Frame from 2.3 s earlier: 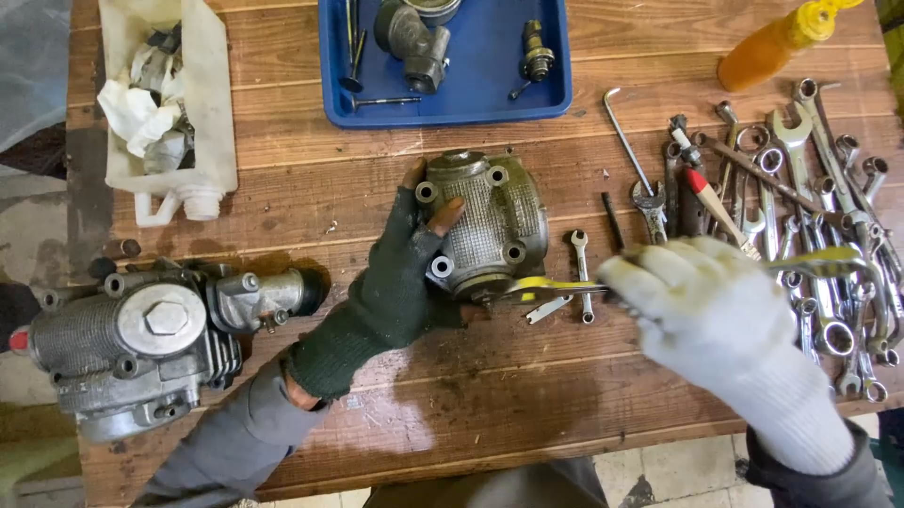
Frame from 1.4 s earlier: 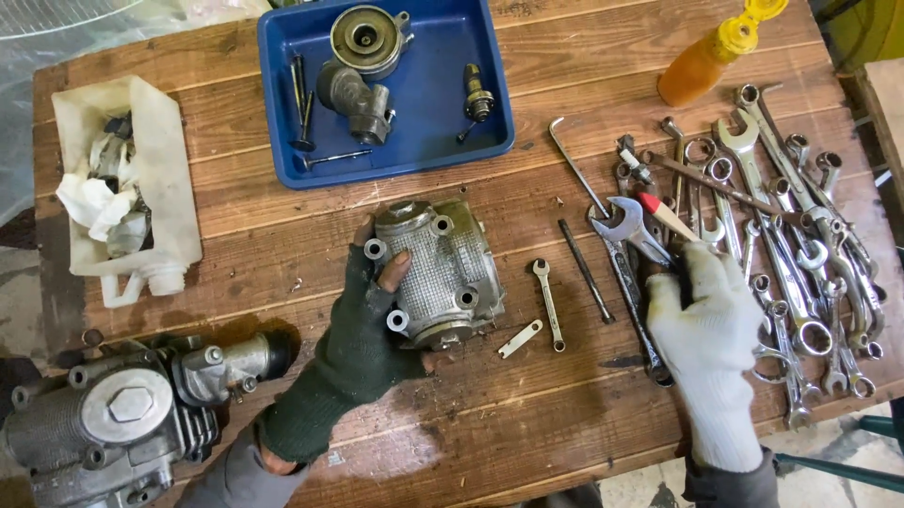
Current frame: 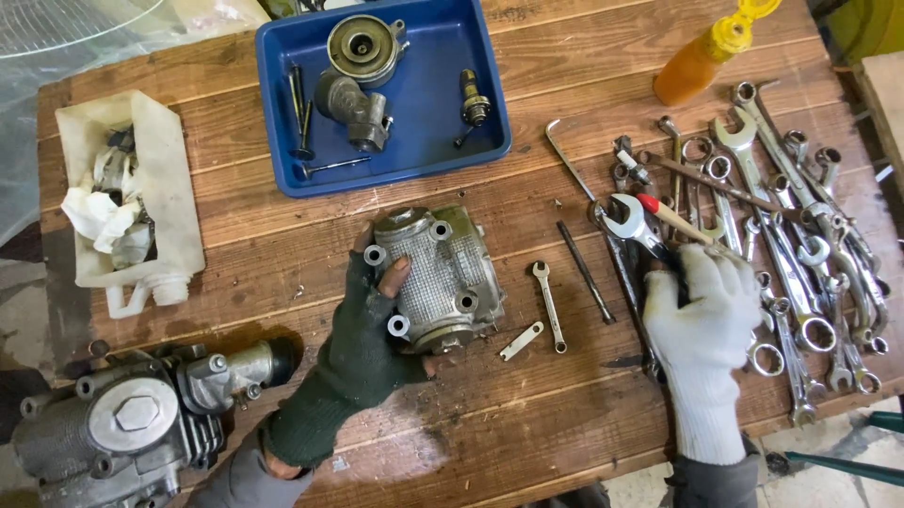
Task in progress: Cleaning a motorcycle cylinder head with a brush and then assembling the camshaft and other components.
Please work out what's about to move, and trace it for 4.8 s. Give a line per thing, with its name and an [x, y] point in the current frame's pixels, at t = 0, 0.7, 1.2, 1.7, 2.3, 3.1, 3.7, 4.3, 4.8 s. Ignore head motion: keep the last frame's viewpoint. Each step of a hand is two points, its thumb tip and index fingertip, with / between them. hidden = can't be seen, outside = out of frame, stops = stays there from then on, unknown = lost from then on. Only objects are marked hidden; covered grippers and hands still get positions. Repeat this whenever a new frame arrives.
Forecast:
left hand: [450, 349]/[404, 266] [448, 367]/[406, 265] [450, 368]/[405, 266] [449, 367]/[404, 266] [447, 367]/[405, 262] [446, 356]/[401, 262] [444, 360]/[404, 262] [430, 372]/[391, 258] [438, 366]/[388, 266]
right hand: [662, 270]/[680, 251] [661, 271]/[680, 249] [660, 270]/[680, 248] [663, 269]/[681, 248] [659, 274]/[682, 248] [657, 273]/[677, 250] [657, 272]/[681, 246] [654, 274]/[680, 244] [587, 296]/[581, 267]

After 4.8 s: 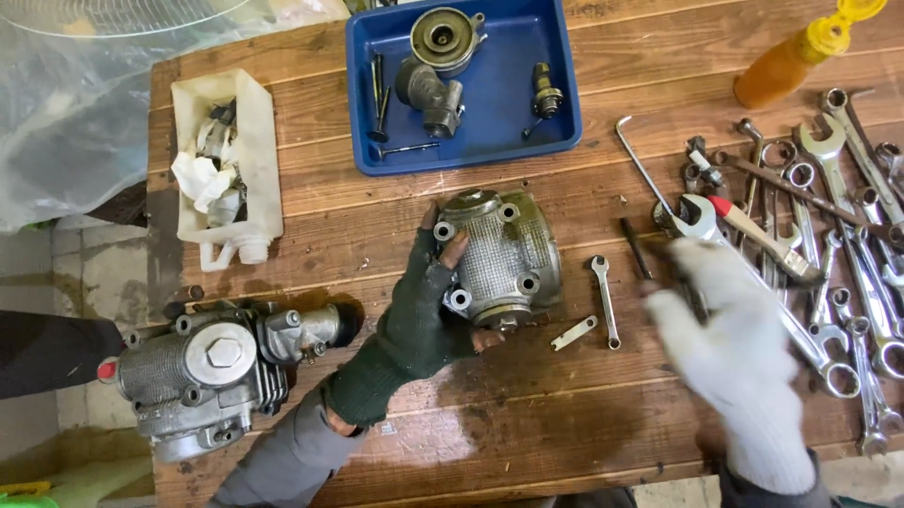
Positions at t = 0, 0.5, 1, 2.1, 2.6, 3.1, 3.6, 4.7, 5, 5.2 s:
grey metal cylinder head: [496, 258] [495, 255] [498, 258] [464, 262] [487, 290] [503, 296] [507, 308] [500, 334] stops
steel camshaft with bearing: [545, 92] [545, 92] [545, 92] [545, 92] [545, 92] [545, 92] [545, 92] [535, 92] [536, 100] [521, 160]
left hand: [498, 339]/[461, 237] [496, 336]/[424, 213] [495, 335]/[450, 228] [447, 308]/[407, 229] [444, 301]/[442, 230] [510, 313]/[511, 241] [512, 337]/[524, 277] [508, 439]/[526, 345] [478, 416]/[485, 304] [501, 301]/[467, 192]
right hand: [654, 285]/[647, 258] [556, 283]/[546, 277] [547, 296]/[546, 294] [546, 266]/[551, 217] [548, 289]/[575, 252] [548, 295]/[578, 276] [572, 330]/[584, 300] [545, 113]/[546, 92] [548, 103]/[559, 61] [581, 160]/[536, 142]

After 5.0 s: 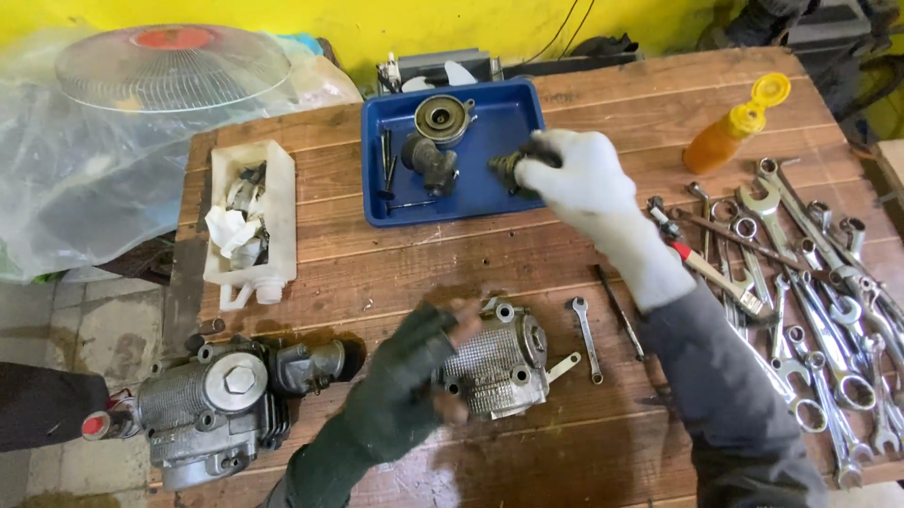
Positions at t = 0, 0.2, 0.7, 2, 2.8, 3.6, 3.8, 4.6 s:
steel camshaft with bearing: [517, 167] [504, 213] [526, 235] [448, 155] [467, 166] [570, 200] [546, 182] [534, 176]
left hand: [469, 412]/[474, 318] [488, 317]/[460, 229] [536, 248]/[527, 199] [449, 158]/[448, 103] [463, 114]/[506, 150] [573, 191]/[577, 136] [547, 185]/[546, 134] [541, 181]/[523, 142]
right hand: [523, 167]/[532, 137] [544, 204]/[512, 193] [571, 262]/[556, 213] [772, 138]/[772, 99] [791, 127]/[779, 105] [687, 239]/[688, 176] [655, 262]/[660, 206] [611, 259]/[595, 239]

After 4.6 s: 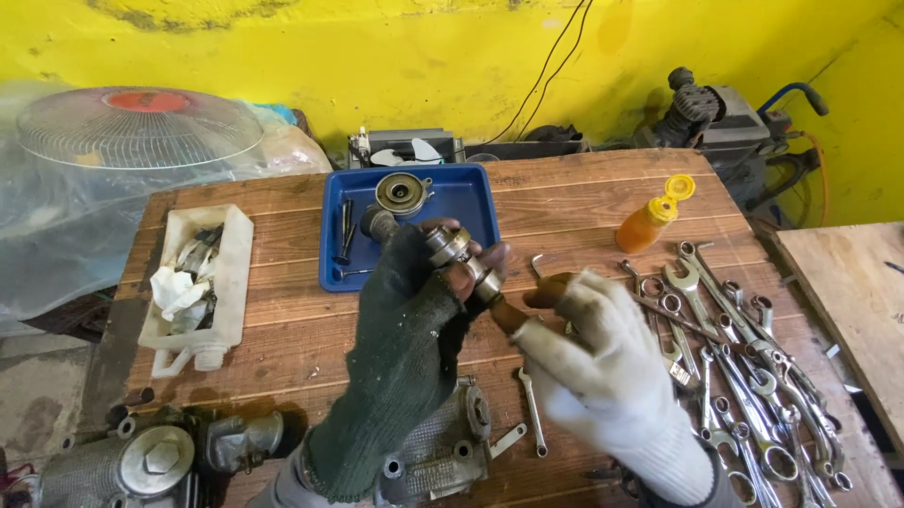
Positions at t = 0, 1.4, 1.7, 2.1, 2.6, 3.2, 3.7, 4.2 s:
steel camshaft with bearing: [465, 262] [542, 289] [533, 285] [531, 284] [531, 279] [527, 279] [530, 290] [523, 286]
left hand: [466, 270]/[453, 234] [528, 309]/[541, 320] [513, 297]/[547, 286] [505, 289]/[536, 295] [505, 294]/[537, 314] [510, 292]/[537, 312] [524, 307]/[537, 322] [490, 283]/[532, 291]
right hand: [537, 338]/[518, 322] [597, 292]/[604, 272] [592, 283]/[697, 280] [596, 295]/[564, 281] [559, 298]/[538, 297] [545, 309]/[527, 306] [584, 278]/[566, 272] [562, 302]/[617, 302]

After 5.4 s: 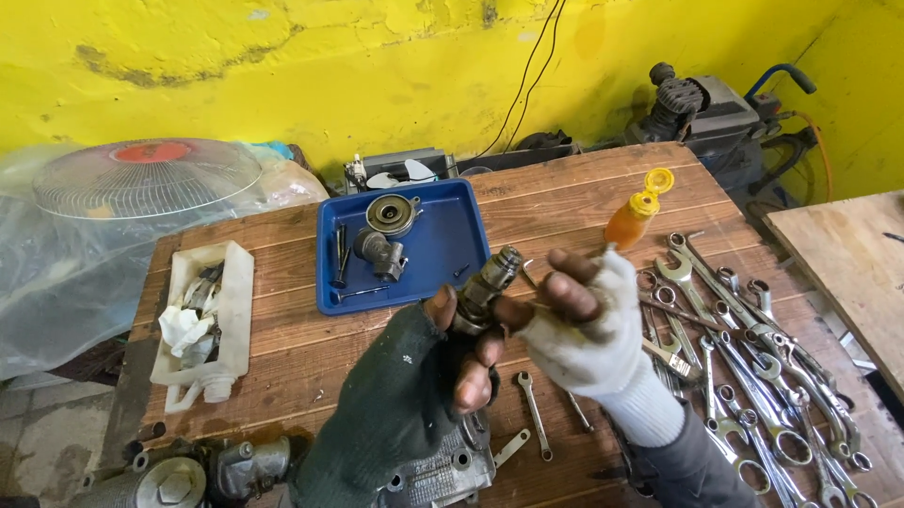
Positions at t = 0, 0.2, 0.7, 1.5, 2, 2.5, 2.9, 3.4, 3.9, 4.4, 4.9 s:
steel camshaft with bearing: [486, 288] [487, 284] [478, 276] [493, 288] [487, 290] [498, 290] [514, 292] [494, 289] [494, 295] [510, 303] [481, 287]
left hand: [446, 292]/[504, 307] [460, 293]/[501, 315] [464, 302]/[486, 295] [491, 329]/[481, 287] [481, 329]/[470, 286] [494, 330]/[472, 281] [505, 338]/[499, 289] [485, 325]/[477, 282] [496, 332]/[480, 287] [492, 341]/[500, 293] [463, 310]/[469, 277]
right hand: [510, 301]/[518, 321] [501, 316]/[533, 298] [546, 313]/[620, 281] [530, 281]/[525, 282] [522, 326]/[500, 314] [514, 302]/[510, 301] [547, 288]/[528, 298] [541, 324]/[512, 316] [539, 282]/[540, 297] [552, 312]/[533, 288] [520, 317]/[511, 326]

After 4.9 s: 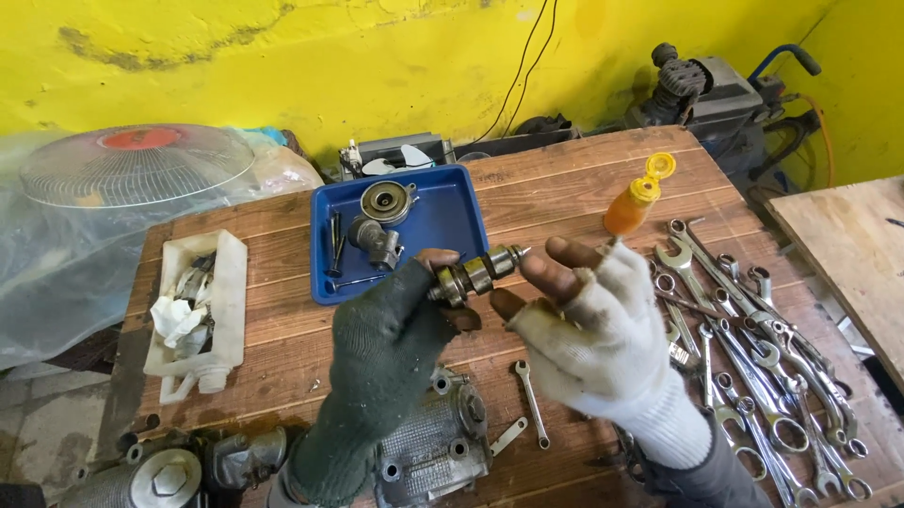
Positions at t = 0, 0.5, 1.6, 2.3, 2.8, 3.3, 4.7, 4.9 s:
steel camshaft with bearing: [476, 275] [486, 286] [397, 270] [408, 258] [466, 280] [481, 297] [472, 283] [475, 283]
left hand: [457, 299]/[464, 265] [462, 320]/[466, 271] [398, 303]/[378, 256] [407, 295]/[391, 244] [445, 313]/[449, 261] [464, 328]/[468, 280] [457, 316]/[459, 268] [459, 321]/[462, 277]
right hand: [517, 306]/[507, 315] [575, 332]/[543, 267] [678, 238]/[657, 171] [648, 229]/[635, 194] [601, 306]/[572, 296] [564, 333]/[548, 301] [538, 299]/[507, 293] [527, 292]/[495, 286]

